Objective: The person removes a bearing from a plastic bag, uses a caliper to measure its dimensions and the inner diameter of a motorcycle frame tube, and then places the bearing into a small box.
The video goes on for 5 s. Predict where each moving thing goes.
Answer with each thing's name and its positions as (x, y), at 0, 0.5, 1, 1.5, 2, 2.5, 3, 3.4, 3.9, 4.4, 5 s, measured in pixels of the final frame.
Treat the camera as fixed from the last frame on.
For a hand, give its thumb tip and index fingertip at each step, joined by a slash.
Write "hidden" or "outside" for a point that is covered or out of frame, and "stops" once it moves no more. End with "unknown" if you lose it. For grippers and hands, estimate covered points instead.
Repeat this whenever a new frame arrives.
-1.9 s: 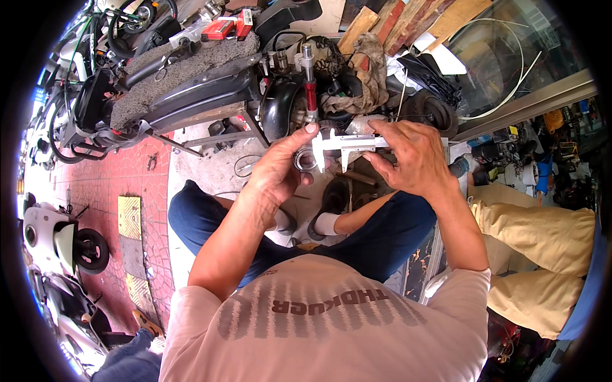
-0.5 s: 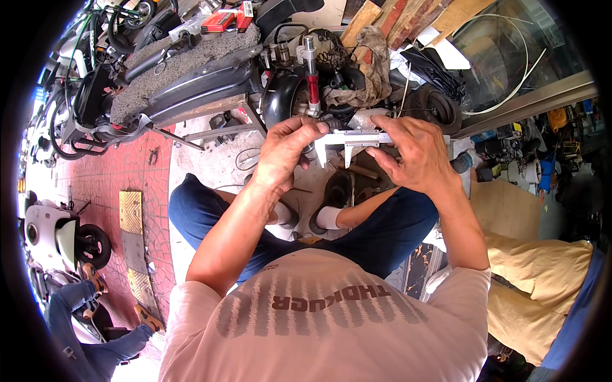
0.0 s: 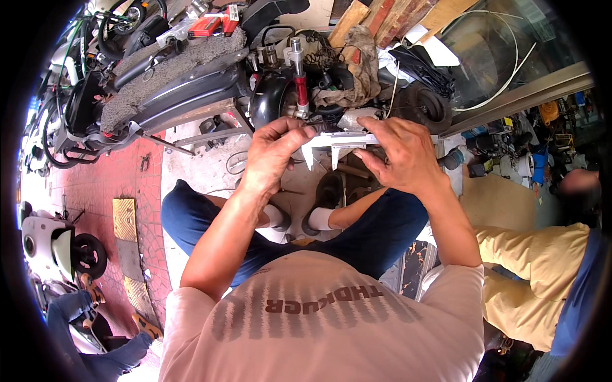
silver vernier caliper: (346, 140) (349, 141) (348, 141) (354, 142) (392, 154) (378, 172) (391, 140) (410, 93) (340, 35) (322, 6) outside
steel ring bearing: (297, 155) (300, 155) (299, 156) (303, 154) (311, 167) (270, 184) (277, 189) (271, 171) (271, 89) (275, 47) (271, 41)
left hand: (308, 129)/(310, 132) (310, 132)/(310, 135) (312, 131)/(311, 132) (318, 125)/(320, 136) (317, 147)/(321, 156) (270, 164)/(275, 172) (275, 168)/(280, 177) (271, 146)/(281, 157) (276, 52)/(290, 70) (284, 26)/(292, 34) (281, 22)/(290, 28)
right hand: (363, 152)/(366, 122) (364, 153)/(367, 120) (364, 153)/(367, 121) (368, 151)/(370, 121) (394, 162)/(401, 154) (378, 176)/(381, 182) (381, 174)/(381, 181) (410, 104)/(419, 107) (353, 48)/(380, 30) (335, 13)/outside (344, 2)/outside

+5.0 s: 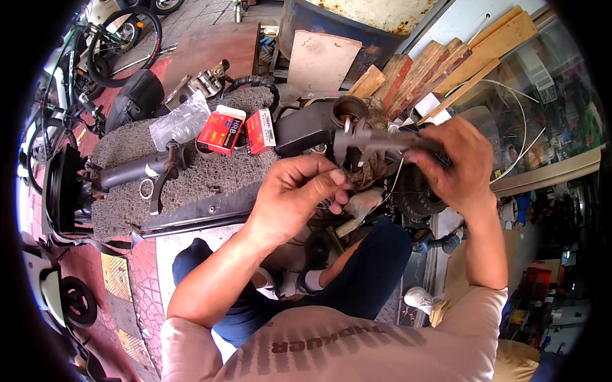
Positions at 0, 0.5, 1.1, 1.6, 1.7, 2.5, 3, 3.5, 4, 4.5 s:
silver vernier caliper: (384, 141) (384, 76) (367, 79) stops
steel ring bearing: (323, 201) (276, 172) hidden hidden hidden hidden hidden hidden hidden hidden
left hand: (336, 174)/(345, 181) (291, 109)/(288, 141) (307, 114)/(306, 106) (311, 106)/(305, 98) (313, 105)/(305, 97) (316, 110)/(308, 102) stops
right hand: (410, 154)/(427, 135) (396, 90)/(410, 75) (395, 91)/(389, 71) (394, 92)/(389, 69) (395, 92)/(389, 70) (396, 93)/(391, 71) (394, 95)/(394, 70) stops

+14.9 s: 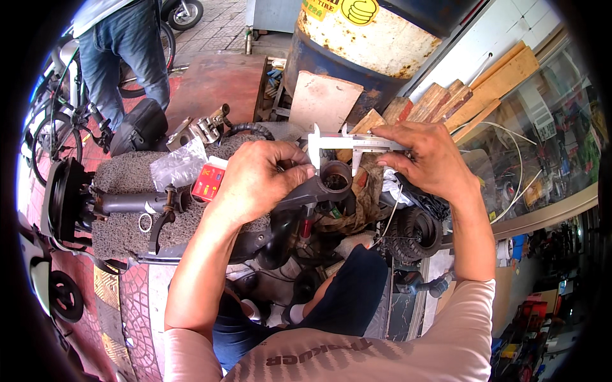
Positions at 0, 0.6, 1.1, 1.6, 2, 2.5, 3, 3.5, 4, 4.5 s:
silver vernier caliper: (359, 144) (358, 144) (358, 144) (359, 143) (358, 144) (400, 118) (310, 251) (290, 262) (277, 265) (279, 266)
steel ring bearing: hidden hidden hidden hidden hidden (249, 224) (260, 297) (260, 292) (251, 287) (256, 294)
left hand: (305, 173)/(299, 165) (305, 173)/(298, 166) (305, 173)/(298, 166) (305, 174)/(298, 165) (306, 174)/(298, 166) (252, 194)/(263, 197) (255, 303)/(265, 276) (257, 299)/(268, 275) (247, 295)/(258, 274) (251, 302)/(259, 281)
right hand: (382, 161)/(377, 130) (381, 162)/(377, 131) (383, 163)/(378, 131) (381, 162)/(376, 131) (381, 163)/(377, 132) (415, 155)/(426, 118) (328, 273)/(343, 253) (315, 277)/(314, 247) (303, 280)/(303, 251) (300, 282)/(312, 262)

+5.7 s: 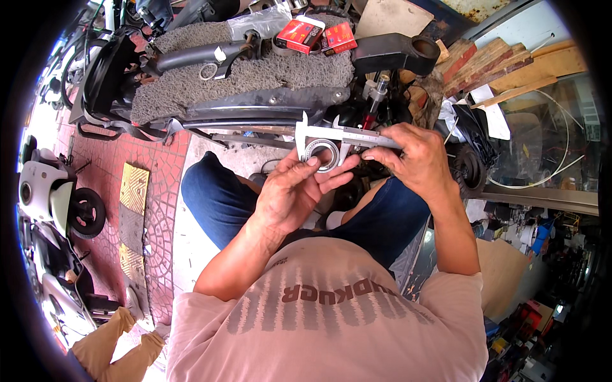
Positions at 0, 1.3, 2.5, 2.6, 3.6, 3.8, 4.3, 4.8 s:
silver vernier caliper: (349, 137) (351, 136) (359, 134) stops
steel ring bearing: (322, 156) (324, 157) (330, 154) stops
left hand: (314, 160)/(327, 140) (315, 162)/(328, 144) (324, 159)/(335, 146) (327, 161)/(336, 147) (323, 183)/(338, 148) (323, 185)/(338, 148) (326, 181)/(339, 148) (328, 177)/(339, 148)

